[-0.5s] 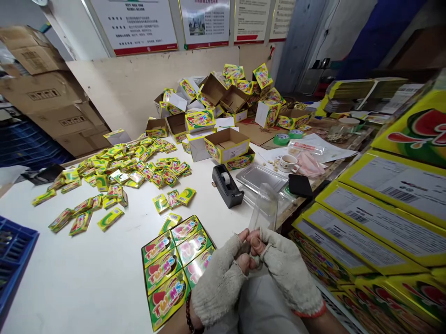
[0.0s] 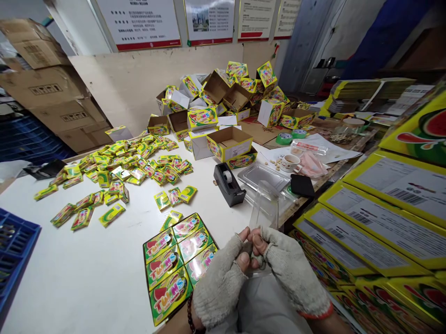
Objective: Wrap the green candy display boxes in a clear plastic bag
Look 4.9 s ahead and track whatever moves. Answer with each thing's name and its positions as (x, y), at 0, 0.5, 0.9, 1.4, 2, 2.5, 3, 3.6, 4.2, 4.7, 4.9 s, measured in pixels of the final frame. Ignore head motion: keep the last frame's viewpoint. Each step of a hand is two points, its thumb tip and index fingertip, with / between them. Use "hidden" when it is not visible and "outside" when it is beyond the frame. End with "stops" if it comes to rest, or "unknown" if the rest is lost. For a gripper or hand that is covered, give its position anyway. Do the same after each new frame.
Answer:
clear plastic cover: (263, 225) (253, 237) (247, 228) (249, 227) (248, 228) (246, 228) (246, 229) (245, 229) stops
left hand: (251, 255)/(249, 229) (253, 247)/(252, 242) (241, 233)/(243, 232) (236, 235)/(242, 230) (236, 235)/(245, 233) (249, 245)/(246, 238) (246, 245)/(245, 237) (246, 245)/(245, 239) (243, 243)/(244, 235) (240, 238)/(241, 238) (241, 237)/(241, 237)
right hand: (245, 238)/(254, 250) (240, 238)/(243, 250) (232, 230)/(235, 237) (231, 227)/(230, 236) (232, 227)/(235, 241) (231, 227)/(241, 247) (230, 228)/(239, 248) (228, 228)/(231, 241) (227, 228)/(229, 240) (224, 230)/(235, 246) (225, 230)/(234, 246)

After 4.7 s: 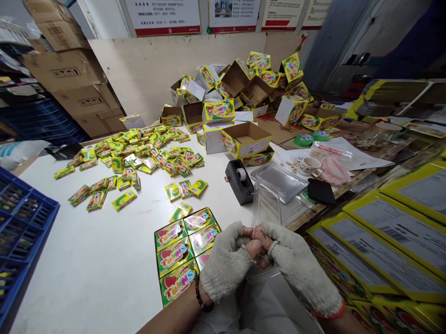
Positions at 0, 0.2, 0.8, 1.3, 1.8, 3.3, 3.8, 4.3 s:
clear plastic cover: (266, 229) (267, 228) (214, 215) (162, 243) (162, 228) (163, 230) (190, 241) (198, 247)
clear plastic cover: hidden hidden hidden hidden (191, 228) hidden (285, 184) (285, 184)
left hand: (265, 241)/(261, 240) (265, 240)/(261, 239) (189, 216)/(198, 221) (153, 251)/(167, 243) (163, 250)/(168, 221) (131, 231)/(132, 235) (158, 252)/(166, 250) (157, 232)/(163, 227)
right hand: (247, 231)/(255, 248) (247, 230)/(254, 247) (209, 238)/(206, 242) (166, 254)/(174, 264) (157, 235)/(163, 245) unknown

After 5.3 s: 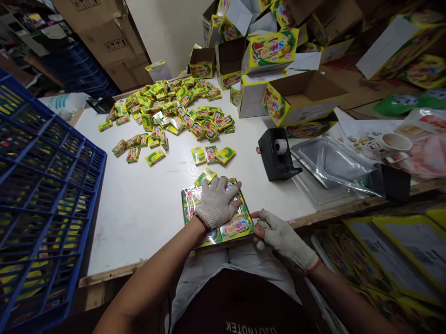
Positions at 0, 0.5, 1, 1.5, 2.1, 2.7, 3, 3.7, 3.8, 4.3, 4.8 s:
green candy display box: (217, 213) (217, 212) (218, 213) (217, 214) (218, 211) (216, 211) (218, 193) stops
clear plastic cover: (217, 213) (216, 213) (218, 213) (216, 214) (218, 211) (216, 211) (218, 193) stops
left hand: (240, 201)/(240, 183) (250, 214)/(241, 185) (250, 213)/(240, 183) (251, 214)/(240, 183) (238, 200)/(240, 184) (220, 245)/(230, 230) (225, 222)/(237, 208) (201, 222)/(197, 226) (200, 223)/(200, 226) (202, 221)/(196, 229) (200, 226)/(196, 233)
right hand: (250, 225)/(251, 219) (276, 197)/(275, 204) (295, 166)/(294, 171) (286, 185)/(292, 194) (245, 204)/(254, 204) (283, 180)/(286, 186) (256, 208)/(245, 192) (236, 214)/(221, 212) (236, 214)/(221, 213) (235, 213)/(217, 215) (229, 219)/(210, 217)

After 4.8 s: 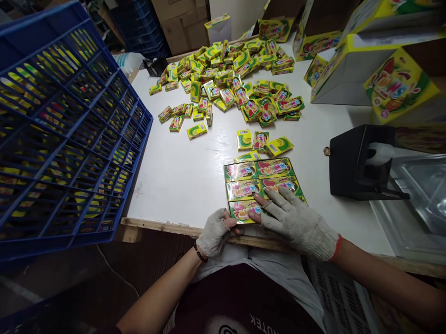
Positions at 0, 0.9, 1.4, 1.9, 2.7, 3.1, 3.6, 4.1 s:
green candy display box: (263, 189) (265, 180) (268, 181) (265, 180) (267, 178) (268, 179) (275, 183) (279, 183)
clear plastic cover: (263, 189) (265, 180) (268, 181) (265, 180) (267, 178) (268, 179) (275, 183) (279, 183)
left hand: (237, 218)/(227, 221) (252, 212)/(254, 214) (253, 212)/(260, 216) (247, 213)/(251, 213) (267, 213)/(261, 206) (262, 200)/(259, 192) (245, 203)/(238, 201) (249, 211)/(256, 210)
right hand: (268, 221)/(248, 212) (399, 177)/(385, 186) (387, 206)/(375, 216) (287, 219)/(287, 229) (268, 214)/(270, 224) (277, 207)/(276, 220) (297, 193)/(316, 172) (404, 200)/(395, 192)

